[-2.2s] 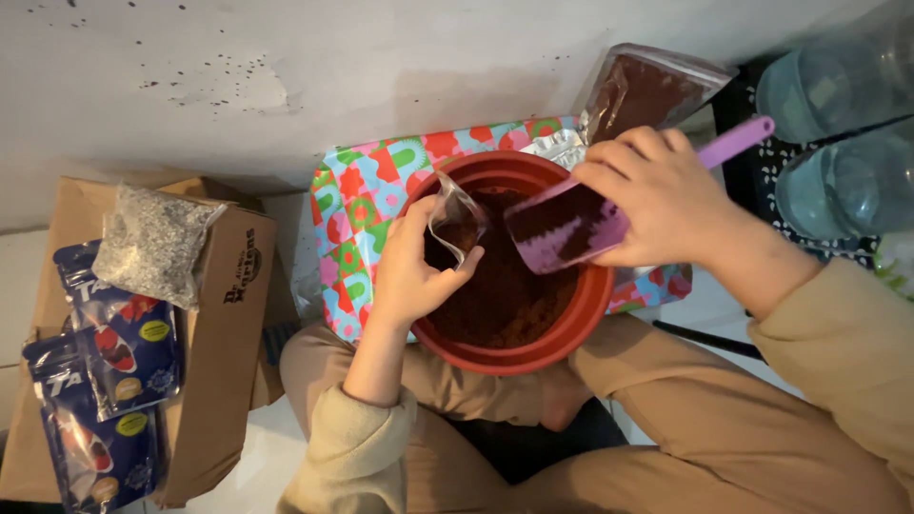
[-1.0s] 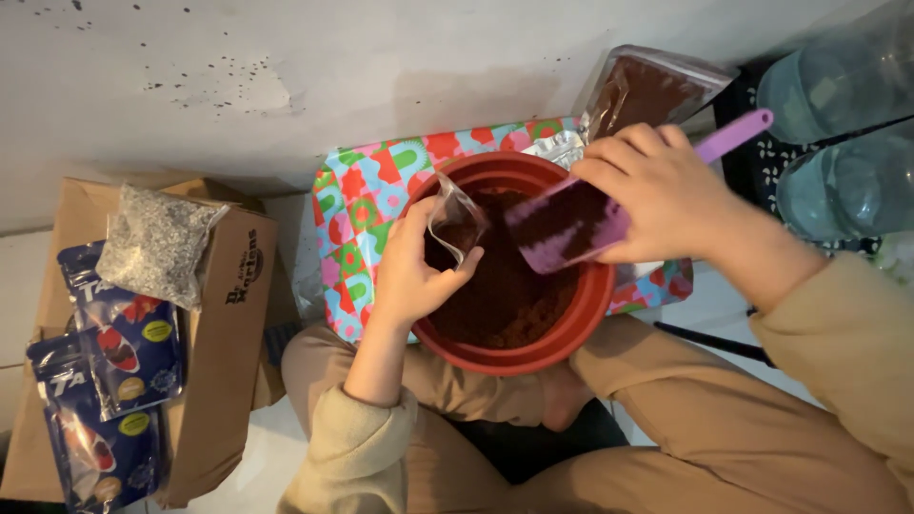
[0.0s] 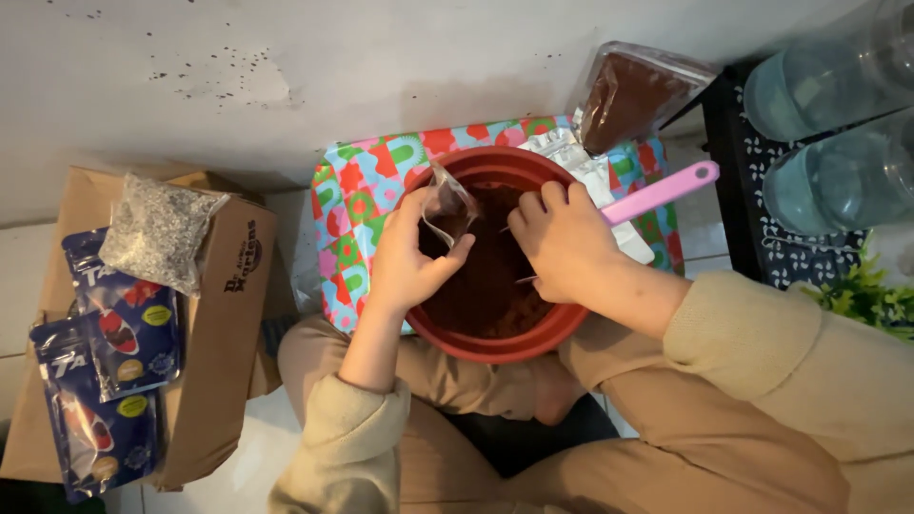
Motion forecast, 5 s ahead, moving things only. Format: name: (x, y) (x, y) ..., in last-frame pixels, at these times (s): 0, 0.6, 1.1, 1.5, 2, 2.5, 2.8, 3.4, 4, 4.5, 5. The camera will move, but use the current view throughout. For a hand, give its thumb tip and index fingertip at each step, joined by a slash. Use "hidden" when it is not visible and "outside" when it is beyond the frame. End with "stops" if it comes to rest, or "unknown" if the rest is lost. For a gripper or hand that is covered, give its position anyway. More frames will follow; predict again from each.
purple plastic scoop: (578, 228) (568, 216) (583, 217) (591, 215) (583, 210) (577, 203) (583, 213) (588, 221) (586, 221) (585, 217) (601, 214)
right hand: (542, 281)/(529, 223) (543, 265)/(554, 180) (576, 267)/(566, 177) (584, 265)/(569, 175) (574, 256)/(564, 167) (567, 246)/(559, 159) (580, 261)/(560, 174) (588, 275)/(562, 185) (580, 274)/(570, 186) (570, 272)/(568, 180) (599, 271)/(582, 180)

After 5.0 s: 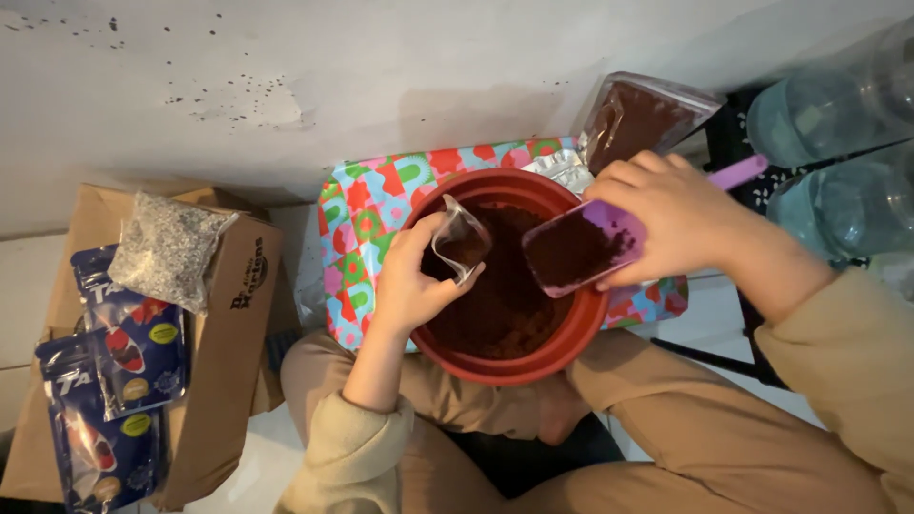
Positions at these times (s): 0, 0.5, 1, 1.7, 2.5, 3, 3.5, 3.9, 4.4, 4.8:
purple plastic scoop: (608, 237) (589, 225) (588, 232) (592, 238) (598, 234) (594, 232) (597, 239) (595, 232) (593, 227) (600, 238)
right hand: (606, 294)/(589, 203) (581, 274)/(577, 185) (580, 273)/(567, 188) (584, 285)/(569, 201) (583, 283)/(580, 195) (579, 272)/(574, 192) (589, 290)/(581, 204) (582, 280)/(579, 194) (583, 277)/(577, 189) (596, 290)/(582, 206)

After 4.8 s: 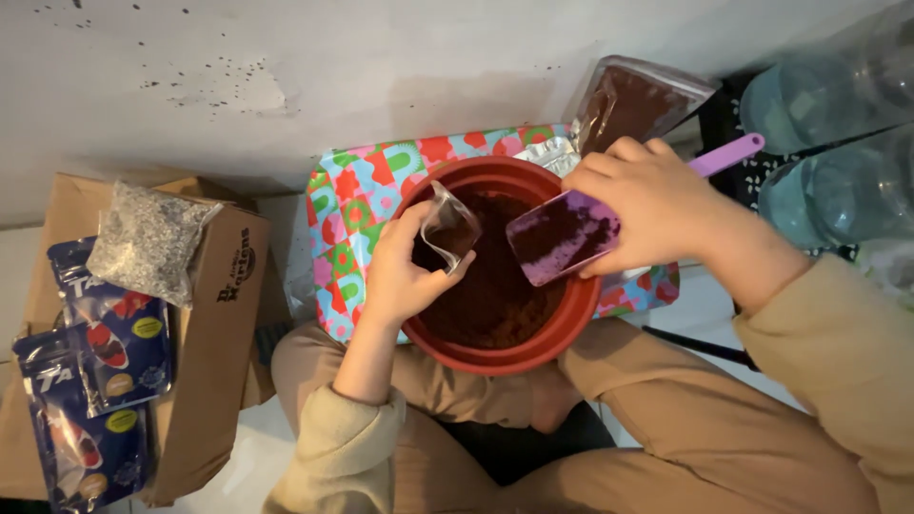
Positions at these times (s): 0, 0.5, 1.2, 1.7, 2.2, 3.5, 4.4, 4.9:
purple plastic scoop: (591, 227) (585, 219) (565, 221) (560, 228) (556, 226) (602, 230) (577, 233) (547, 274)
right hand: (587, 280)/(573, 195) (575, 269)/(568, 188) (532, 261)/(519, 202) (525, 275)/(521, 200) (530, 271)/(533, 191) (591, 284)/(582, 190) (565, 283)/(562, 195) (535, 326)/(518, 246)

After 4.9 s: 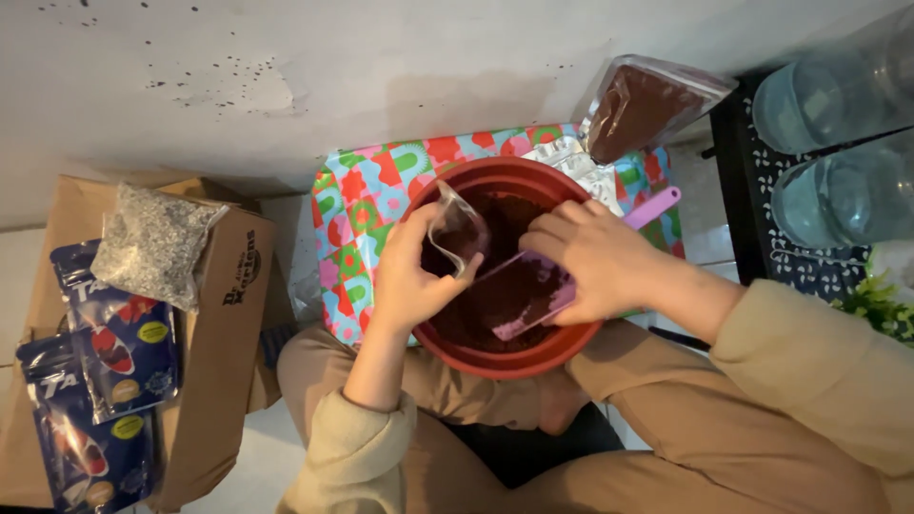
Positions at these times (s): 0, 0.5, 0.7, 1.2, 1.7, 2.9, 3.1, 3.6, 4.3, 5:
purple plastic scoop: (560, 277) (596, 228) (604, 227) (603, 227) (604, 226) (599, 224) (611, 240) (603, 231) stops
right hand: (548, 329)/(530, 248) (594, 273)/(582, 185) (593, 275)/(592, 185) (595, 278)/(585, 184) (597, 282)/(590, 189) (588, 274)/(586, 186) (611, 295)/(593, 206) (596, 282)/(588, 195) (596, 282)/(592, 191) (595, 275)/(591, 186)

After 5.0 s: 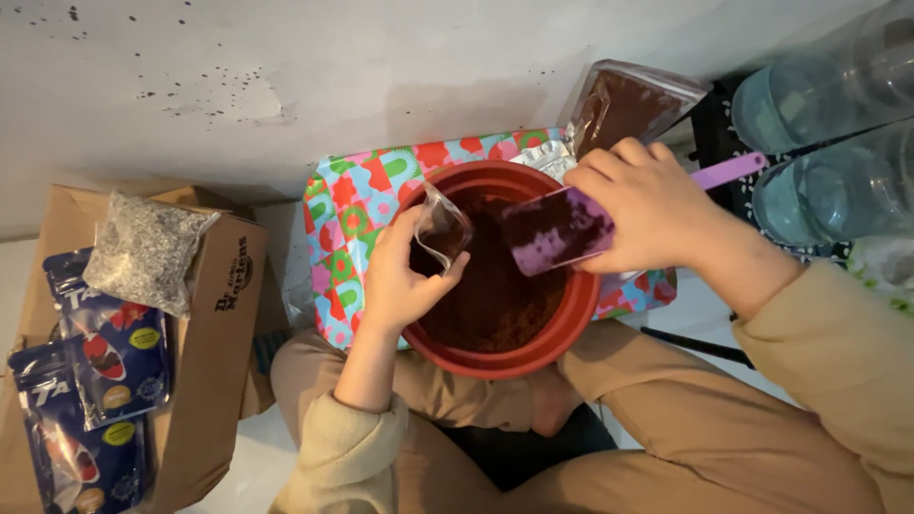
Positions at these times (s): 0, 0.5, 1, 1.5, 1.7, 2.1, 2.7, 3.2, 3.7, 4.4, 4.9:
right hand: (581, 273)/(574, 186) (574, 265)/(566, 179) (582, 279)/(574, 191) (584, 276)/(577, 188) (579, 261)/(579, 172) (582, 278)/(575, 189) (578, 275)/(575, 187) (583, 273)/(574, 203) stops

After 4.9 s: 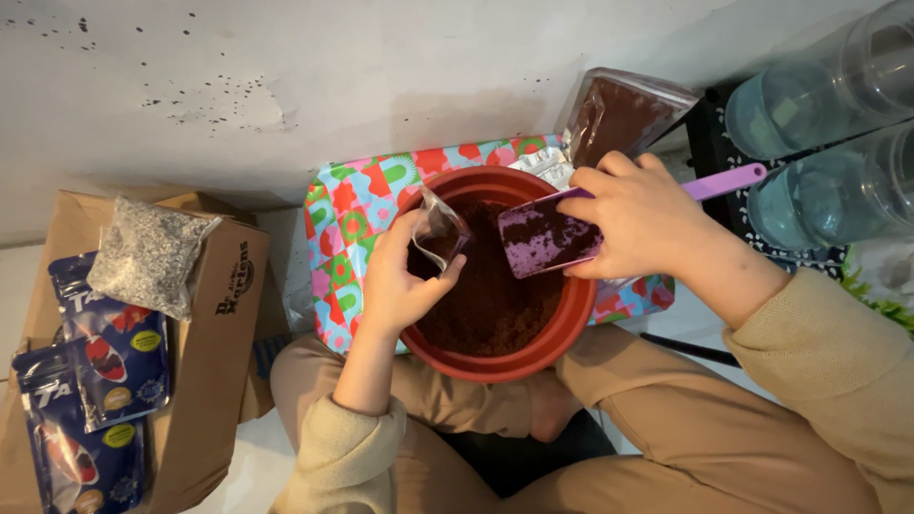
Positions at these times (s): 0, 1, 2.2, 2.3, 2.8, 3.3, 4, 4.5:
purple plastic scoop: (581, 227) (583, 229) (576, 233) (577, 231) (567, 235) stops
right hand: (572, 274)/(571, 215) (571, 275)/(551, 183) (557, 222)/(560, 212) (555, 221)/(557, 208) (531, 244)/(541, 224) (518, 254)/(524, 239) stops

